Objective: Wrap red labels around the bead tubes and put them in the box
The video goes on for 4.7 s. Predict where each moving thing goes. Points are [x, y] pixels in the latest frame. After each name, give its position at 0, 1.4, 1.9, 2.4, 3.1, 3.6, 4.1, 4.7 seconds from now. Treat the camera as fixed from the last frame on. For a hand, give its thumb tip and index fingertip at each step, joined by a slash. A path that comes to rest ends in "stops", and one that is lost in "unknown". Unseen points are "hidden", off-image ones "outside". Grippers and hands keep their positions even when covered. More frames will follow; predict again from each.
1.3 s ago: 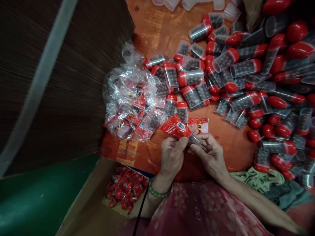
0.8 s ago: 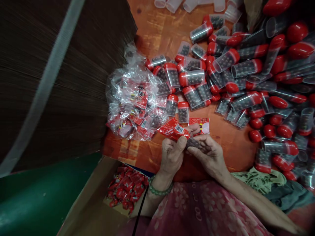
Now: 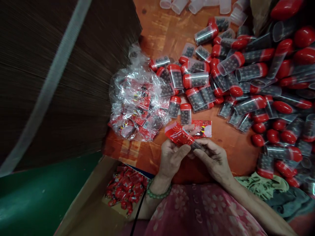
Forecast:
red-capped bead tube: [190, 142] [185, 150] [156, 170] hidden hidden hidden hidden hidden
red label sleeve: [179, 135] [183, 149] [155, 170] hidden hidden hidden hidden hidden
red-capped bead tube: [186, 114] [186, 114] [186, 114] [186, 114] [186, 114] [184, 103] [186, 104] [227, 132]
red label sleeve: hidden hidden [196, 141] [196, 141] [196, 141] [199, 143] [202, 146] [195, 144]
left hand: [189, 144]/[191, 132] [200, 155]/[205, 155] [170, 171]/[177, 167] unknown
right hand: [194, 151]/[192, 145] [193, 164]/[208, 159] [183, 187]/[191, 174] [202, 154]/[200, 141] [201, 154]/[199, 153] [175, 122]/[184, 104] [190, 110]/[191, 105] [226, 139]/[221, 130]

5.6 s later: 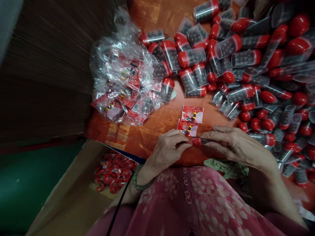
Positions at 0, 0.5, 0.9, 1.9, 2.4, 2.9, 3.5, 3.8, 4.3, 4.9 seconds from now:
red-capped bead tube: [208, 135] [204, 144] [198, 144] [187, 138] [183, 135] [178, 130] [173, 123] [176, 124] [172, 120] [178, 120]
red label sleeve: [187, 142] [189, 144] [184, 144] [164, 129] [161, 123] [160, 116] [159, 110] [161, 111] [162, 106] [172, 108]
left hand: [191, 143]/[189, 144] [191, 145]/[191, 147] [192, 149]/[192, 143] [179, 137]/[185, 127] [176, 134]/[181, 123] [167, 128]/[183, 118] [163, 122]/[178, 109] [167, 120]/[183, 120] unknown

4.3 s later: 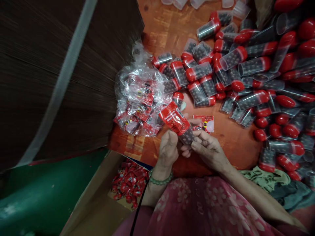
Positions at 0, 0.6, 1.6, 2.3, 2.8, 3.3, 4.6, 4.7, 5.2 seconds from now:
red-capped bead tube: [184, 131] [190, 131] [186, 143] hidden hidden hidden hidden hidden hidden
red label sleeve: [174, 119] [183, 120] [182, 141] hidden hidden hidden hidden hidden hidden
red-capped bead tube: [197, 93] [197, 93] [197, 93] [197, 93] [197, 93] [197, 93] [195, 89] [195, 88] [222, 137]
right hand: [191, 144]/[185, 140] [190, 144]/[188, 146] [187, 158]/[187, 152] [237, 176]/[235, 161] unknown

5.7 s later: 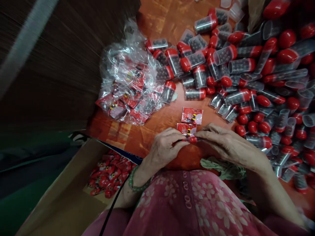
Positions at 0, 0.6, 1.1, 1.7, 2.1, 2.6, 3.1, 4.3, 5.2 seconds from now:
red-capped bead tube: [198, 139] [197, 140] [190, 141] [189, 143] [182, 133] [179, 131] [180, 130] hidden hidden
red label sleeve: [185, 138] [185, 141] [182, 143] [178, 144] [165, 128] [164, 124] [170, 128] hidden hidden
red-capped bead tube: [193, 61] [193, 61] [193, 61] [193, 61] [193, 61] [193, 61] [193, 61] [193, 61] [188, 68]
left hand: [189, 142]/[188, 140] [190, 143]/[189, 143] [190, 144]/[190, 144] [190, 151]/[190, 137] [174, 133]/[176, 119] [172, 127]/[179, 119] [181, 132]/[192, 129] unknown
right hand: [205, 143]/[190, 137] [199, 141]/[188, 139] [197, 142]/[188, 139] [194, 146]/[184, 141] [186, 139]/[182, 123] [186, 137]/[185, 130] [185, 138]/[189, 130] [194, 139]/[190, 133] [178, 86]/[175, 73]

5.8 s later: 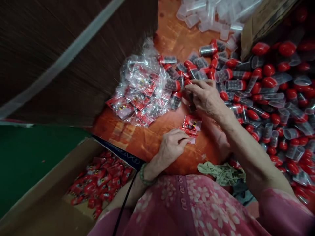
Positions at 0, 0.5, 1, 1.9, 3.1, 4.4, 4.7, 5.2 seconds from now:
red-capped bead tube: [190, 92] [208, 138] [204, 144] [195, 148] [197, 149] [192, 135] [183, 138] [181, 137]
red label sleeve: [188, 134] [186, 143] [187, 147] [186, 150] [188, 153] [175, 130] [168, 129] [168, 127]
left hand: [189, 138]/[191, 141] [192, 146]/[190, 145] [193, 150]/[190, 149] [195, 154]/[194, 156] [200, 158]/[198, 156] [179, 137]/[178, 125] [177, 131]/[178, 123] [178, 131]/[181, 128]
right hand: [192, 92]/[184, 88] [214, 144]/[209, 132] [215, 150]/[200, 143] [201, 150]/[191, 150] [201, 146]/[195, 140] [193, 138]/[193, 135] [185, 144]/[186, 140] [184, 145]/[185, 142]

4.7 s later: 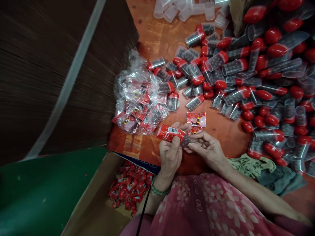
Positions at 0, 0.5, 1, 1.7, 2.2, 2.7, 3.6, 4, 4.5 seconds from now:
red-capped bead tube: [185, 140] [182, 140] [183, 138] [184, 143] [171, 159] hidden hidden hidden hidden
red label sleeve: [171, 133] [170, 131] [176, 134] [179, 141] [169, 158] hidden hidden hidden hidden
red-capped bead tube: [195, 103] [195, 103] [195, 103] [195, 103] [195, 103] [195, 103] [195, 103] [196, 97] [229, 133]
red label sleeve: [195, 130] [195, 130] [195, 130] [195, 130] [195, 130] [195, 130] [192, 133] [193, 135] [196, 139]
left hand: [178, 135]/[179, 124] [178, 134]/[183, 129] [189, 138]/[195, 140] [189, 143]/[196, 149] [180, 158]/[183, 163] [120, 199]/[102, 197] [194, 139]/[196, 139] [194, 138]/[198, 135] [201, 143]/[198, 143]
right hand: [189, 145]/[191, 140] [189, 146]/[191, 142] [189, 145]/[193, 141] [188, 154]/[197, 152] [178, 175]/[188, 167] [201, 142]/[197, 136] [199, 110]/[188, 108] [196, 106]/[190, 105] [234, 137]/[235, 127]

